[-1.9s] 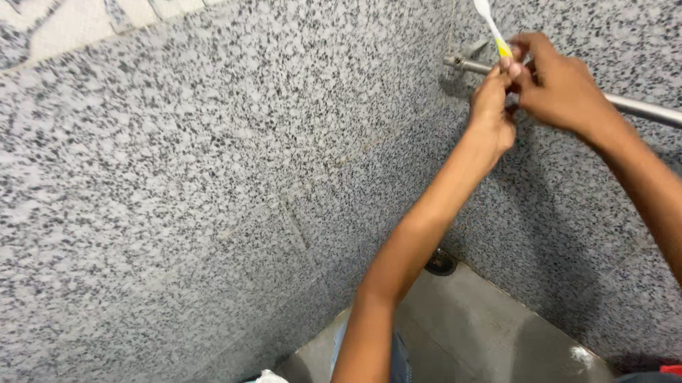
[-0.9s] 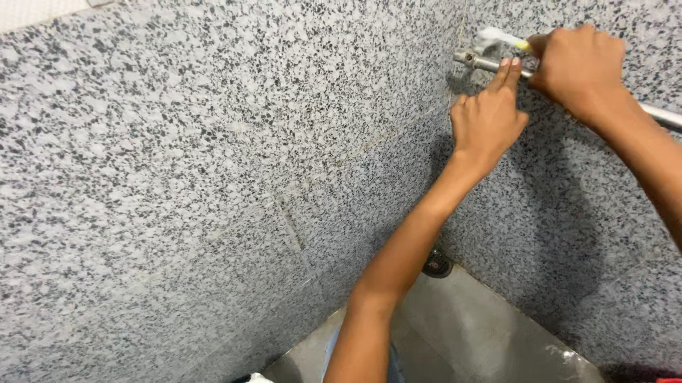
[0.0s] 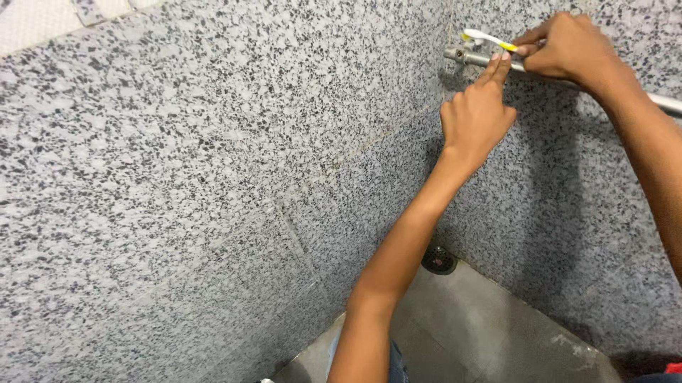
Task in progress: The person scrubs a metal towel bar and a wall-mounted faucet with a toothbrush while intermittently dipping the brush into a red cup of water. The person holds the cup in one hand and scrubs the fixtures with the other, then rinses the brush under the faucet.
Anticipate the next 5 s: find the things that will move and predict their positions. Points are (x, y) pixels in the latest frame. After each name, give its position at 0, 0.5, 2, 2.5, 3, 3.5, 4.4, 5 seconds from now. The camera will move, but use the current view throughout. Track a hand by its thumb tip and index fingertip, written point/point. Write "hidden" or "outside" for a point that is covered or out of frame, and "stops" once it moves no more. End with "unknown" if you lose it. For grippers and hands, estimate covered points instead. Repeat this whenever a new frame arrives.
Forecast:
white and yellow toothbrush: (509, 47) (509, 49) (494, 63) (482, 70) (486, 61) (488, 67) (477, 49) (613, 97)
left hand: (496, 108)/(504, 52) (490, 101)/(503, 54) (461, 146)/(447, 104) (461, 142)/(452, 110) (455, 108)/(435, 54) (443, 102)/(452, 46) (445, 96)/(448, 42) (449, 104)/(456, 40)
right hand: (530, 56)/(529, 42) (532, 61)/(523, 42) (515, 67)/(501, 46) (502, 71)/(491, 47) (512, 65)/(494, 45) (512, 71)/(504, 50) (500, 77)/(489, 51) (618, 131)/(626, 90)

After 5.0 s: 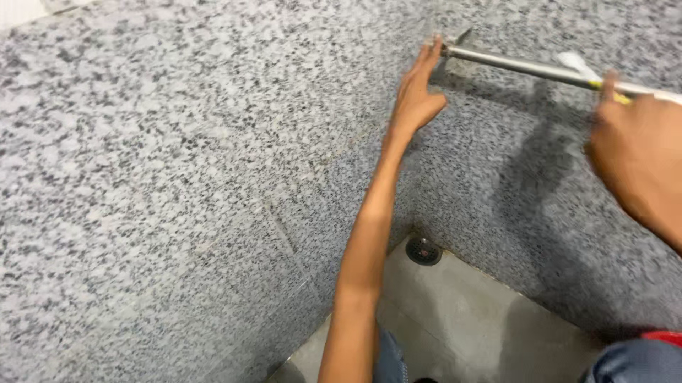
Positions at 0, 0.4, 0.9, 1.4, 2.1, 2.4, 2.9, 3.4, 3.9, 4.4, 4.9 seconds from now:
white and yellow toothbrush: (597, 84) (549, 107) (477, 104) (513, 112) (536, 123) (633, 156) outside outside outside outside outside
left hand: (435, 96)/(440, 32) (465, 98)/(469, 34) (460, 72)/(441, 34) (446, 95)/(443, 41) (444, 97)/(443, 44) (442, 99)/(444, 44) (457, 97)/(454, 44) (613, 126)/outside (675, 141)/outside outside outside
right hand: (603, 117)/(609, 76) (543, 142)/(572, 95) (479, 119)/(476, 128) (491, 130)/(485, 134) (518, 133)/(509, 138) (610, 167)/(592, 170) (667, 192)/(650, 191) outside (643, 353)/(651, 347) outside outside

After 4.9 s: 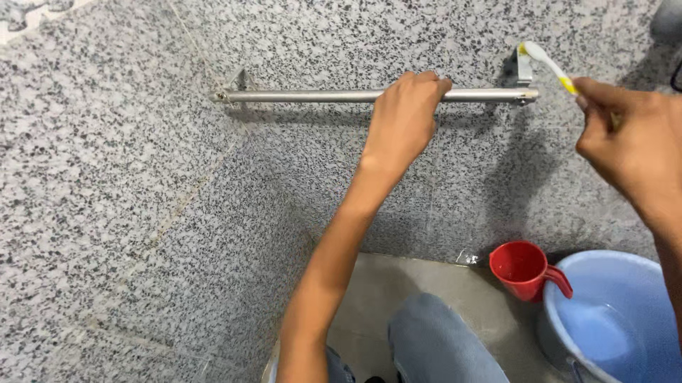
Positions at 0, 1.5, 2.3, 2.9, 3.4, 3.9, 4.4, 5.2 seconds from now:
white and yellow toothbrush: (566, 83) (529, 90) (571, 110) (524, 134) (344, 129) (471, 157) (394, 133) (263, 124)
left hand: (423, 95)/(446, 82) (418, 97)/(442, 82) (414, 98)/(440, 82) (366, 106)/(384, 86) (230, 122)/(223, 88) (251, 135)/(228, 76) (271, 129)/(252, 72) (213, 135)/(190, 102)
right hand: (587, 96)/(578, 74) (581, 110)/(562, 85) (578, 124)/(570, 107) (535, 166)/(528, 135) (367, 172)/(356, 125) (467, 169)/(460, 170) (396, 137)/(397, 135) (264, 120)/(272, 124)

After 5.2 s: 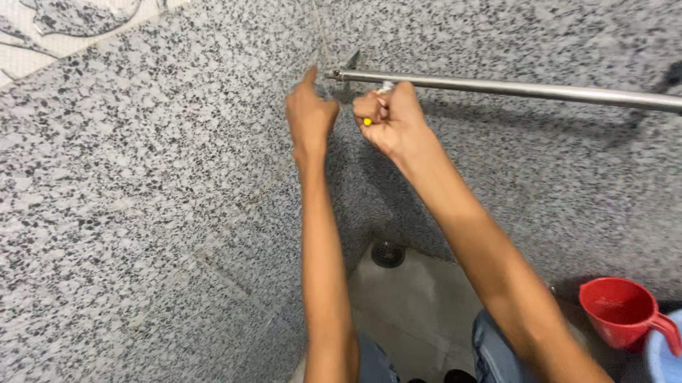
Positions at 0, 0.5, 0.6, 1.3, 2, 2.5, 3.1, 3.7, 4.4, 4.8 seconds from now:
white and yellow toothbrush: (378, 98) (361, 112) (369, 109) (407, 101) (394, 121) (415, 116) (420, 101) (336, 101) (336, 95) (340, 109)
left hand: (326, 101)/(312, 65) (324, 120)/(322, 75) (327, 118)/(325, 79) (403, 118)/(403, 118) (389, 137)/(389, 131) (400, 137)/(400, 133) (410, 122)/(406, 116) (337, 106)/(343, 110) (341, 111)/(340, 106) (339, 108)/(345, 117)
right hand: (380, 94)/(387, 99) (361, 122)/(356, 128) (373, 124)/(373, 124) (405, 162)/(409, 165) (476, 110)/(468, 72) (477, 115)/(468, 81) (476, 120)/(470, 81) (480, 120)/(471, 83) (489, 121)/(477, 83) (483, 121)/(472, 87)

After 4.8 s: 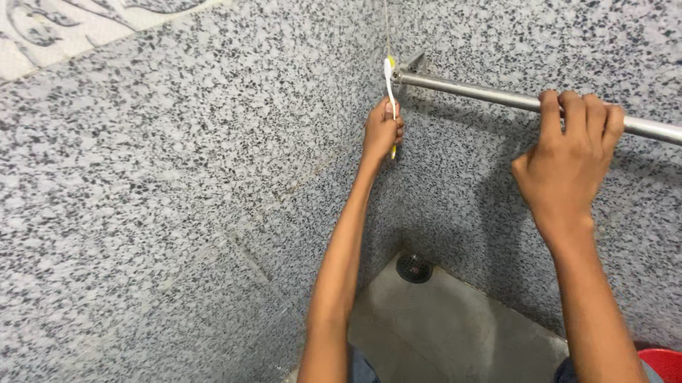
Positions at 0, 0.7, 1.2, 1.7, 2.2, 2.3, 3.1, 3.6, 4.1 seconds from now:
white and yellow toothbrush: (393, 106) (393, 106) (393, 103) (394, 104) (391, 104) (385, 104) (410, 87) (401, 86) (435, 91)
left hand: (393, 105)/(397, 115) (393, 103)/(401, 112) (393, 109)/(398, 114) (392, 99)/(399, 108) (388, 104)/(396, 112) (384, 105)/(392, 109) (411, 100)/(412, 102) (418, 113)/(411, 105) (427, 113)/(412, 100)
right hand: (556, 146)/(553, 107) (551, 141)/(555, 104) (557, 138)/(559, 102) (551, 144)/(554, 105) (562, 140)/(557, 103) (564, 139)/(558, 101) (549, 137)/(528, 97) stops

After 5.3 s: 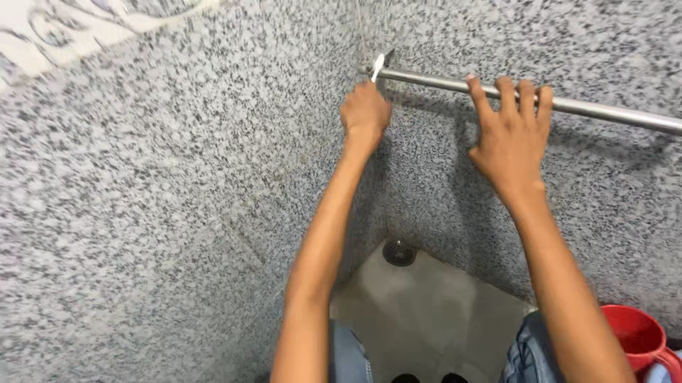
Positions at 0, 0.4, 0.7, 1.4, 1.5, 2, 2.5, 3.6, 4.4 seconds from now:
white and yellow toothbrush: (375, 77) (397, 87) (548, 142) (674, 274) (669, 274) (642, 294) (676, 368) outside outside
blue plastic bucket: (661, 374) (661, 374) (661, 374) (661, 374) (661, 374) outside outside outside outside
red plastic mug: (634, 335) (634, 335) (634, 335) (634, 335) (634, 335) (602, 335) outside outside outside
left hand: (388, 99)/(385, 98) (405, 108)/(396, 109) (528, 161)/(523, 161) (656, 291)/(672, 281) (664, 296)/(677, 284) (641, 317)/(626, 300) (664, 372)/(669, 362) outside outside
right hand: (492, 134)/(478, 90) (524, 163)/(524, 111) (614, 308)/(601, 292) outside outside outside outside outside unknown

